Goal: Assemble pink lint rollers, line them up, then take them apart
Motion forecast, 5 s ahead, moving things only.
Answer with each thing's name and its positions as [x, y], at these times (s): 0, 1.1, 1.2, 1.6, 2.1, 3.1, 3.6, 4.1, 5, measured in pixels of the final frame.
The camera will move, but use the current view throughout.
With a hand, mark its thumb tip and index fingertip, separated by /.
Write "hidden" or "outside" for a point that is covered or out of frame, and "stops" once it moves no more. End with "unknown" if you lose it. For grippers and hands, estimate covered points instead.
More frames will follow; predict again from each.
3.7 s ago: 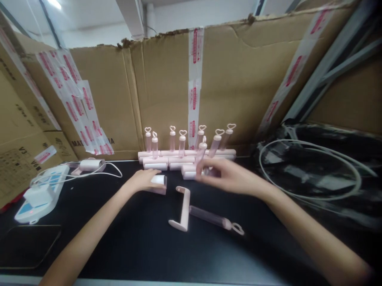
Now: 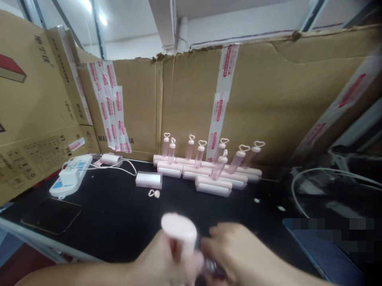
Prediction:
pink roller frame: [179, 238] [127, 194] [125, 192] [139, 205] [137, 190] [132, 176] stops
translucent pink handle tube: [210, 265] [274, 194] [248, 195] [149, 195] [149, 187] [149, 173] stops
white lint roll in clear cover: [149, 180] [149, 180] [149, 180] [149, 180] [141, 173] [141, 166] stops
pink roller frame: [214, 182] [214, 182] [214, 182] [214, 182] [214, 182] [215, 200] [229, 204] [193, 225] [191, 225]
translucent pink handle tube: [218, 170] [218, 170] [218, 170] [218, 170] [218, 170] [223, 187] [271, 228] [221, 250] [203, 236]
pink heart-shaped cap: [224, 156] [224, 156] [224, 156] [224, 156] [224, 156] [231, 173] [370, 274] [253, 270] [242, 246]
white lint roll: [213, 190] [213, 190] [213, 190] [213, 190] [213, 190] [212, 210] [215, 195] [179, 219] [180, 220]
translucent roller cover: [213, 192] [213, 192] [213, 192] [213, 192] [213, 192] [210, 213] [198, 191] stops
thin metal pry tool: hidden hidden hidden hidden hidden hidden hidden [267, 211] [213, 228]
right hand: [209, 256]/[212, 259] [259, 197]/[267, 199] [248, 199]/[249, 195] [154, 204]/[155, 188] unknown

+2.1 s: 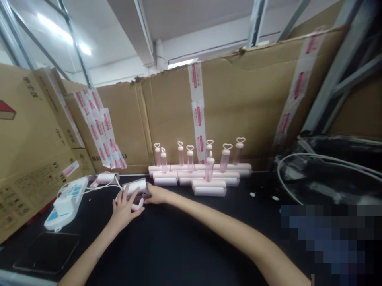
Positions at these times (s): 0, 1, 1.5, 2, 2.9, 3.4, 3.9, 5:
pink roller frame: [135, 206] [128, 193] stops
translucent pink handle tube: [145, 201] [144, 186] [144, 186] [144, 186] [144, 186] [144, 186] [144, 186] hidden
pink roller frame: [209, 184] [205, 202] [210, 205] [190, 237] [191, 237] [189, 232] [192, 242] [192, 250]
translucent pink handle tube: [209, 172] [212, 188] [253, 220] [219, 255] [204, 245] hidden hidden [207, 237]
pink heart-shaped cap: [210, 158] [216, 173] [332, 245] [250, 268] [238, 246] [233, 236] [241, 238] [229, 227]
white lint roll: [209, 191] [203, 213] [197, 197] [175, 234] [179, 236] [176, 230] [168, 222] [185, 191]
translucent roller cover: [209, 193] [203, 217] [193, 204] stops
thin metal pry tool: hidden hidden hidden [252, 206] [210, 234] [212, 249] [207, 237] [227, 211]
left hand: [140, 205]/[137, 188] [196, 218]/[187, 191] [174, 201]/[171, 179] [195, 227]/[189, 220] [196, 230]/[191, 219] [188, 214]/[186, 214] [175, 203]/[176, 205] [189, 194]/[185, 181]

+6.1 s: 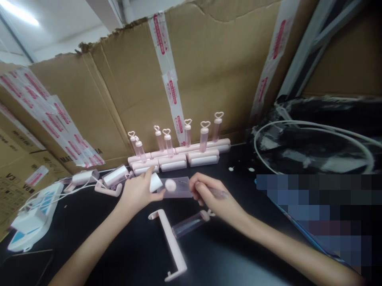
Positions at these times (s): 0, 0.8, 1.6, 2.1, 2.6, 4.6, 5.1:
pink roller frame: [172, 245] [172, 245] [170, 251] [147, 234] [128, 221] [140, 198] [151, 191]
pink heart-shaped cap: [208, 214] [208, 214] hidden hidden hidden hidden [166, 197]
white lint roll: [154, 183] [169, 170] [172, 188] stops
thin metal pry tool: [206, 189] [171, 150] [230, 207] hidden hidden hidden hidden
small round pink roll plug: [171, 186] [170, 194] hidden hidden hidden hidden hidden
left hand: [160, 188]/[154, 168] [179, 163]/[176, 152] [170, 236]/[174, 217] outside [121, 222]/[130, 202] outside [172, 220]/[165, 185]
right hand: [194, 185]/[192, 192] [162, 148]/[168, 154] [195, 241]/[185, 217] outside unknown

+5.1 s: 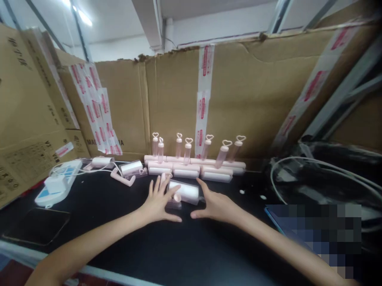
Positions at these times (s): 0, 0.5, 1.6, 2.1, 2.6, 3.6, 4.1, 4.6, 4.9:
pink roller frame: [167, 188] [132, 182] [126, 179] stops
pink heart-shaped cap: [177, 198] [140, 193] [138, 186] stops
white lint roll: [185, 191] [144, 185] [140, 177] stops
translucent roller cover: [186, 196] [145, 189] [140, 180] stops
pink roller frame: [217, 170] [217, 170] [186, 199] [193, 218] [182, 228] [204, 217] [199, 207] [194, 209] [194, 215]
translucent pink handle tube: [221, 159] [221, 159] [193, 189] [232, 233] [206, 249] [236, 250] [252, 250] [251, 252] [245, 246]
pink heart-shaped cap: [226, 145] [226, 145] [197, 176] [307, 271] [234, 268] [249, 233] [277, 260] [280, 268] [278, 262]
white lint roll: [216, 177] [216, 177] [187, 206] [180, 211] [171, 225] [191, 215] [190, 212] [185, 214] [184, 213]
translucent roller cover: [216, 180] [216, 180] [192, 210] [177, 183] stops
thin metal pry tool: hidden hidden hidden hidden [229, 221] [218, 226] [208, 232] [203, 224] [226, 213]
left hand: [179, 220]/[178, 187] [139, 197]/[140, 181] [187, 211]/[180, 184] [179, 200]/[184, 188] [190, 232]/[180, 205] [203, 204]/[192, 196] [197, 197]/[190, 191] [191, 199]/[187, 197] [192, 197]/[187, 193]
right hand: [191, 214]/[196, 183] [147, 200]/[152, 179] [187, 190]/[193, 190] [211, 230]/[199, 211] [228, 211]/[217, 217] [213, 229]/[207, 232] [205, 226]/[200, 228] [204, 222]/[198, 226] [213, 214]/[211, 212]

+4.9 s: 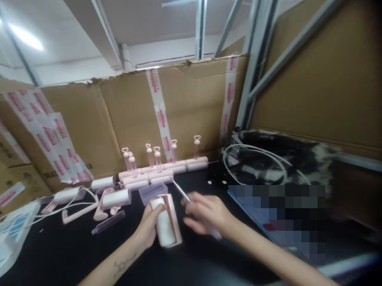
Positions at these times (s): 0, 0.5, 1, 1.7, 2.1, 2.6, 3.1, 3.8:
pink roller frame: [174, 220] [177, 227] [171, 229] stops
translucent pink handle tube: [216, 233] [208, 228] stops
pink heart-shaped cap: [241, 236] [237, 229] [237, 229] [237, 229] [237, 229] [237, 229] [237, 229] [272, 216]
white lint roll: [163, 222] [155, 224] [132, 191] [122, 196] [125, 178] [140, 176] [139, 176] [139, 195]
thin metal pry tool: [194, 208] [181, 197] [181, 188] [153, 178] [157, 168] [145, 155] [141, 156] hidden
left hand: [165, 204]/[162, 200] [173, 210]/[167, 203] [153, 192]/[148, 183] [151, 200]/[150, 186] [145, 176]/[139, 168] [157, 170]/[142, 160] [151, 166]/[137, 159] [172, 204]/[169, 185]
right hand: [184, 214]/[181, 212] [175, 203]/[182, 202] [173, 194]/[178, 193] [150, 190]/[155, 180] [149, 166]/[155, 164] [136, 153]/[146, 155] [134, 153]/[135, 158] [213, 228]/[212, 218]

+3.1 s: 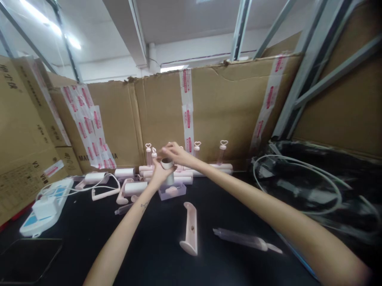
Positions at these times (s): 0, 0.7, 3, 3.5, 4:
translucent pink handle tube: [235, 238] [229, 235] hidden [175, 268] outside
pink heart-shaped cap: [269, 246] [318, 243] hidden [213, 282] outside
white lint roll: [168, 172] [171, 187] stops
left hand: [175, 165]/[161, 156] [194, 205]/[192, 186] outside [188, 273]/[182, 273] outside
right hand: [161, 150]/[160, 154] [238, 238]/[237, 228] outside outside outside

